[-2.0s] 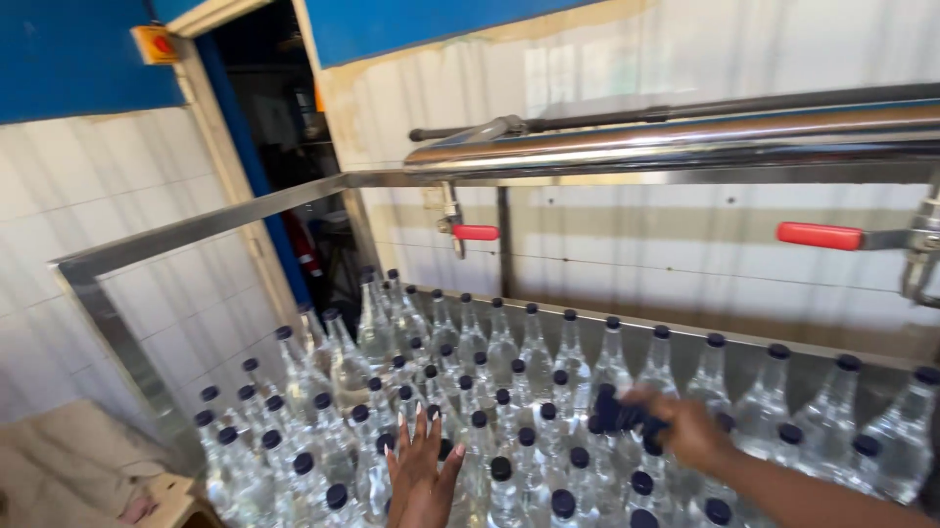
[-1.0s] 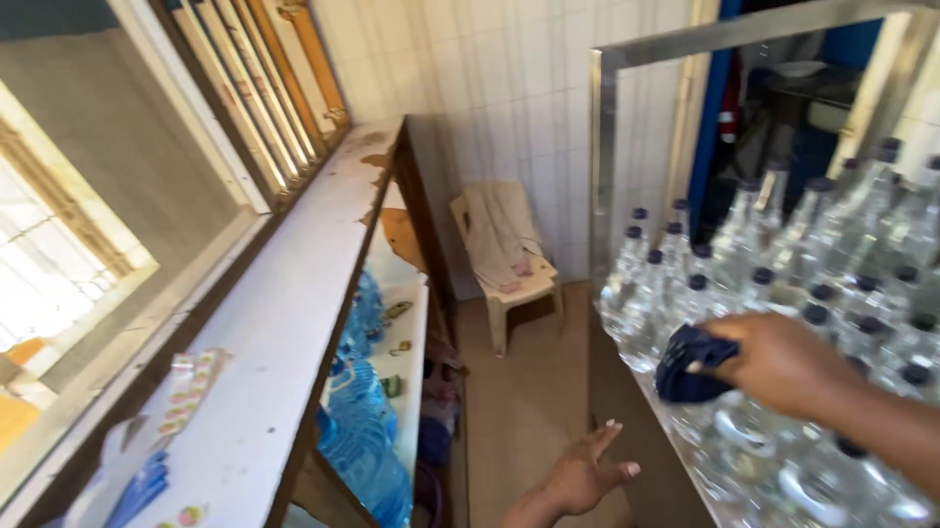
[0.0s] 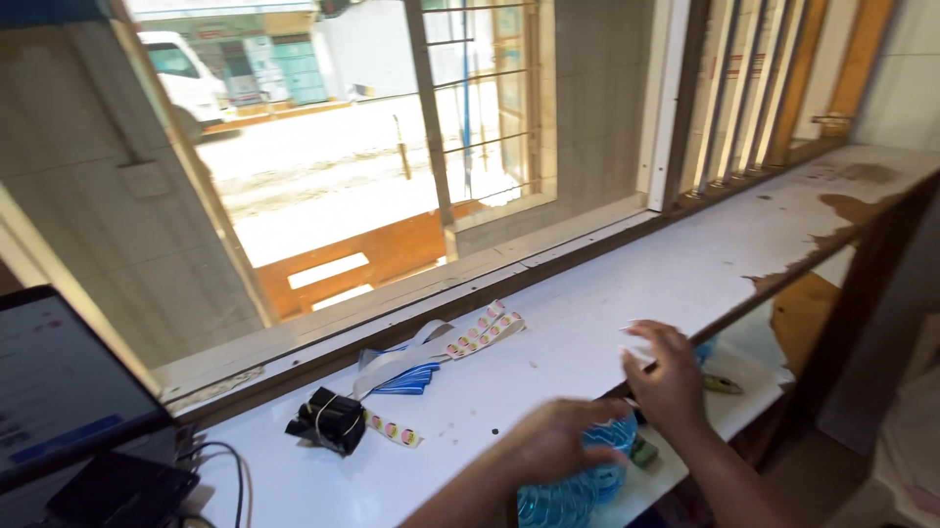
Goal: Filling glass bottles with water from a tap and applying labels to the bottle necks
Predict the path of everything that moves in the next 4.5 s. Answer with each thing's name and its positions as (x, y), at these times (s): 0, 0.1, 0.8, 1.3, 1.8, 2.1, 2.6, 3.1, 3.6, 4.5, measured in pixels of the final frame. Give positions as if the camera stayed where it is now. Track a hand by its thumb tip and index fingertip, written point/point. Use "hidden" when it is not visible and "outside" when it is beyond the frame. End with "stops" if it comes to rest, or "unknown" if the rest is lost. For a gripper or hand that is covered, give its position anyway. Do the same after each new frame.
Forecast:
short strip of round stickers: (482, 334) (482, 334) (482, 334) (482, 334) (482, 334) (547, 338) (529, 336) (519, 325) (561, 277) (545, 315)
long strip of round stickers: (394, 430) (394, 430) (420, 351) (425, 315) (411, 320) (426, 302) (407, 308) (401, 309) (414, 315) (415, 299)
long white backing paper strip: (408, 356) (408, 356) (581, 292) (632, 311) (639, 310) stops
left hand: (624, 455)/(627, 407) (566, 387)/(548, 350) (448, 372)/(420, 342) (435, 342)/(426, 325) (401, 329)/(399, 321) (418, 314)/(408, 302) (403, 320)/(395, 316) (405, 324)/(422, 320) (425, 341)/(443, 338) (420, 332)/(436, 319)
right hand: (626, 352)/(626, 331) (575, 347)/(570, 324) (606, 254)/(602, 233) (657, 280)/(696, 264) (642, 281)/(657, 263) (557, 360)/(558, 336) (525, 349)/(525, 292) (535, 354)/(509, 341) (559, 292)/(562, 293) (533, 329)/(542, 310)

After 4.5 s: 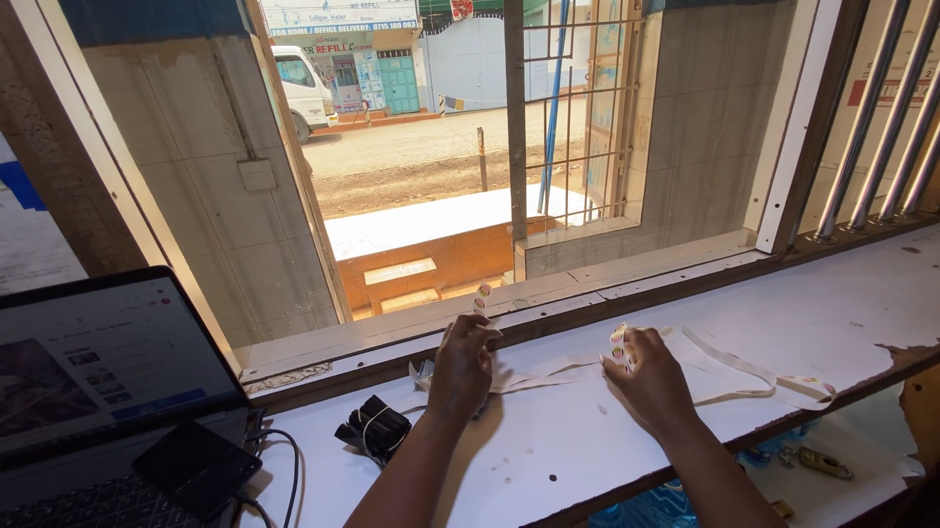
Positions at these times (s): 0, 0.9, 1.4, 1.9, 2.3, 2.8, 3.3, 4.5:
short strip of round stickers: (620, 352) (807, 444) hidden hidden hidden hidden hidden hidden
long strip of round stickers: (480, 315) (602, 389) hidden hidden hidden hidden hidden hidden
left hand: (481, 351)/(500, 340) (777, 502)/(802, 442) unknown
right hand: (604, 365)/(617, 346) (847, 440)/(852, 409) unknown

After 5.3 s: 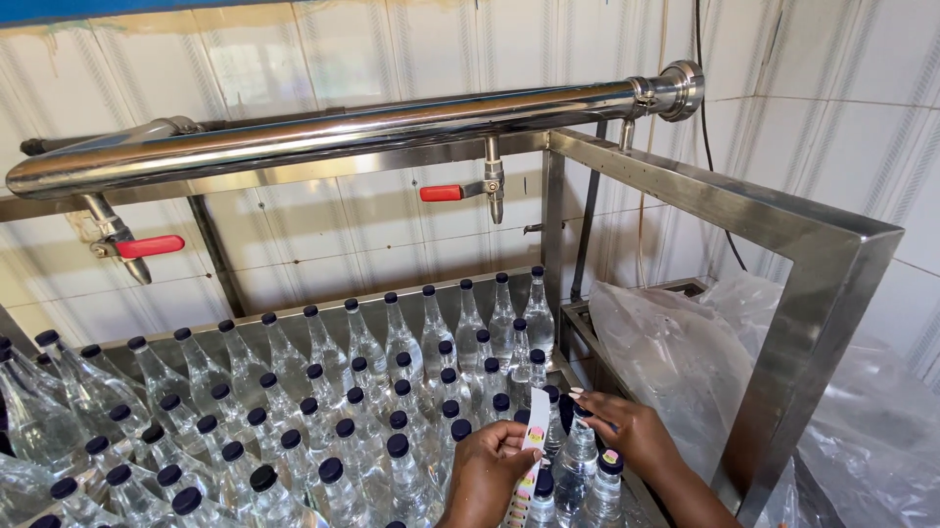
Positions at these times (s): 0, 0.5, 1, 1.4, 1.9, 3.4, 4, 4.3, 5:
short strip of round stickers: (530, 455) (531, 446) (536, 428) (536, 417) (516, 414) (545, 383) (514, 390) (507, 401) (497, 400)
left hand: (538, 450)/(539, 435) (537, 455)/(530, 433) (540, 430)/(544, 432) (544, 432)/(540, 403) (524, 417)/(520, 417) (554, 382)/(546, 391) (520, 378)/(520, 376) (515, 383)/(513, 381) (495, 370)/(489, 380)
right hand: (581, 426)/(576, 395) (582, 426)/(573, 394) (560, 421)/(553, 400) (537, 414)/(530, 393) (518, 410)/(510, 417) (547, 377)/(537, 390) (551, 396)/(545, 376) (550, 409)/(542, 386) (522, 386)/(514, 347)

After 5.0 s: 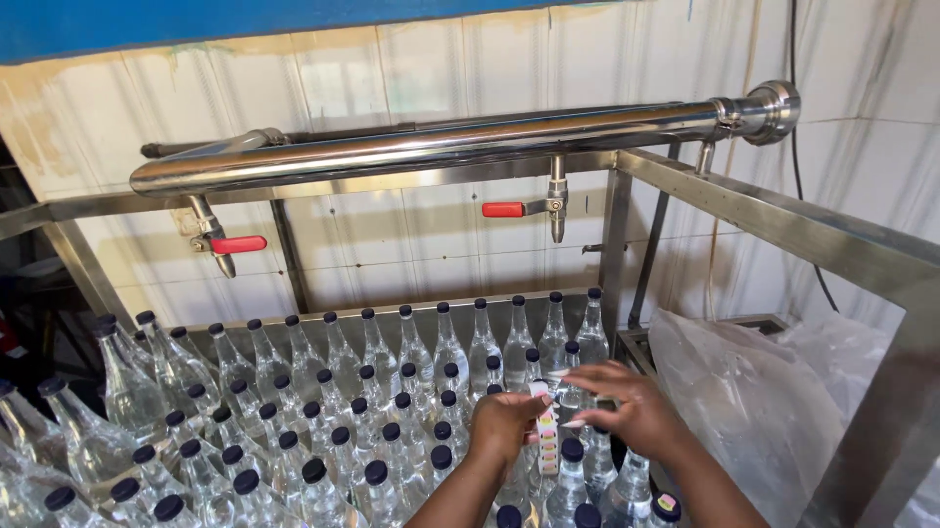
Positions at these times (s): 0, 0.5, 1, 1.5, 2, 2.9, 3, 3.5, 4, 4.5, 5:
short strip of round stickers: (546, 428) (540, 415) (503, 417) (512, 423) (514, 426) (514, 372) (508, 375) (501, 386) (499, 392) (490, 386) (484, 381)
left hand: (546, 397)/(539, 407) (541, 427)/(550, 415) (514, 397)/(518, 390) (524, 401)/(526, 391) (524, 404)/(520, 382) (523, 381)/(521, 377) (516, 383)/(518, 382) (505, 385)/(511, 389) (501, 387)/(507, 388) (478, 355)/(488, 366) (482, 387)/(489, 360)
right hand: (574, 416)/(567, 374) (546, 402)/(533, 405) (597, 388)/(581, 371) (588, 399)/(584, 377) (603, 370)/(606, 347) (548, 326)/(540, 326) (565, 326)/(559, 323) (569, 361)/(564, 342) (572, 363)/(568, 346) (491, 374)/(470, 339) (489, 349)/(478, 361)

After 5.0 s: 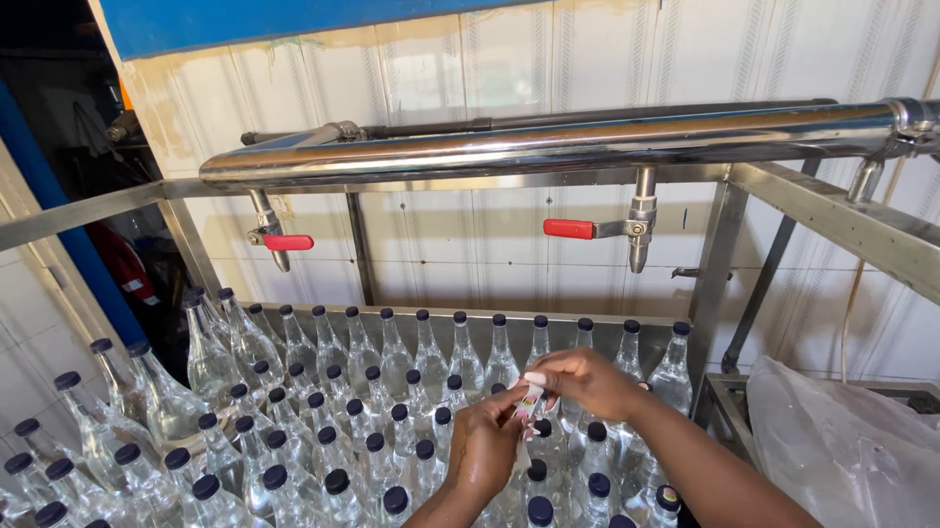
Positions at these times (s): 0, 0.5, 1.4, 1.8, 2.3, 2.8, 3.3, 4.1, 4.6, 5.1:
short strip of round stickers: (526, 412) (520, 430) (524, 453) (513, 455) (510, 452) (515, 410) (503, 407) (495, 444) (493, 455) (478, 445)
left hand: (523, 418)/(535, 389) (525, 438)/(530, 426) (529, 472)/(530, 460) (516, 469)/(517, 429) (505, 445)/(505, 418) (503, 432)/(507, 400) (497, 429)/(507, 406) (490, 449)/(495, 436) (490, 448)/(492, 431) (467, 437)/(475, 428)
right hand: (535, 378)/(522, 389) (674, 322)/(673, 315) (693, 346)/(678, 320) (665, 336)/(671, 329) (501, 431)/(484, 410) (526, 396)/(504, 394) (518, 401)/(505, 398) (639, 335)/(634, 314) (650, 342)/(637, 315) (486, 428)/(466, 394)

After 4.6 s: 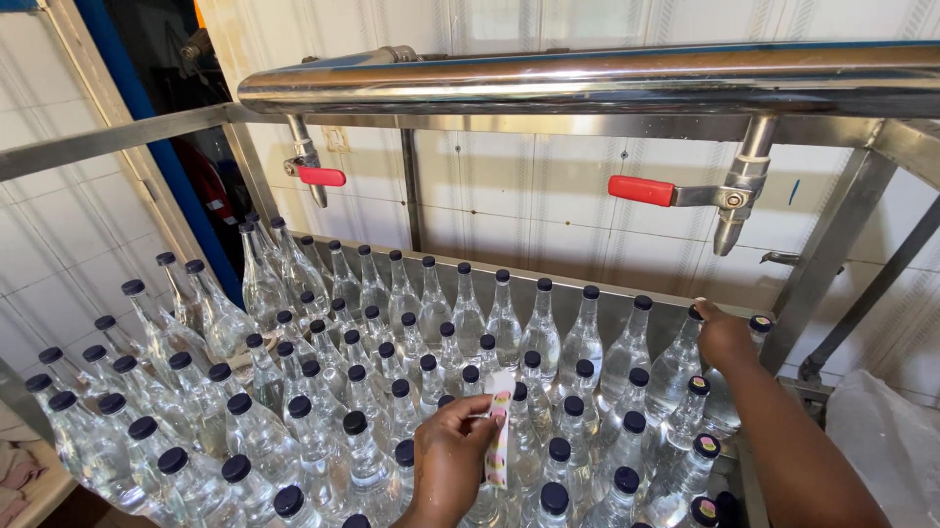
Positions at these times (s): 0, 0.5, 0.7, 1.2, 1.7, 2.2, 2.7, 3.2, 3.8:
short strip of round stickers: (499, 424) (485, 411) (490, 411) (492, 407) (491, 403) (490, 407) (469, 421) (464, 424) (440, 424)
left hand: (497, 416)/(503, 400) (476, 401)/(486, 393) (489, 412)/(492, 379) (481, 402)/(485, 397) (483, 403)/(489, 402) (478, 413)/(485, 400) (466, 419)/(473, 412) (460, 416)/(465, 404) (434, 415)/(443, 403)
right hand: (707, 329)/(698, 296) (495, 396)/(479, 358) (480, 401)/(472, 368) (491, 411)/(474, 386) (499, 399)/(478, 389) (583, 299)/(574, 291) (658, 308)/(640, 283) (664, 317)/(640, 290) (443, 411)/(430, 379)

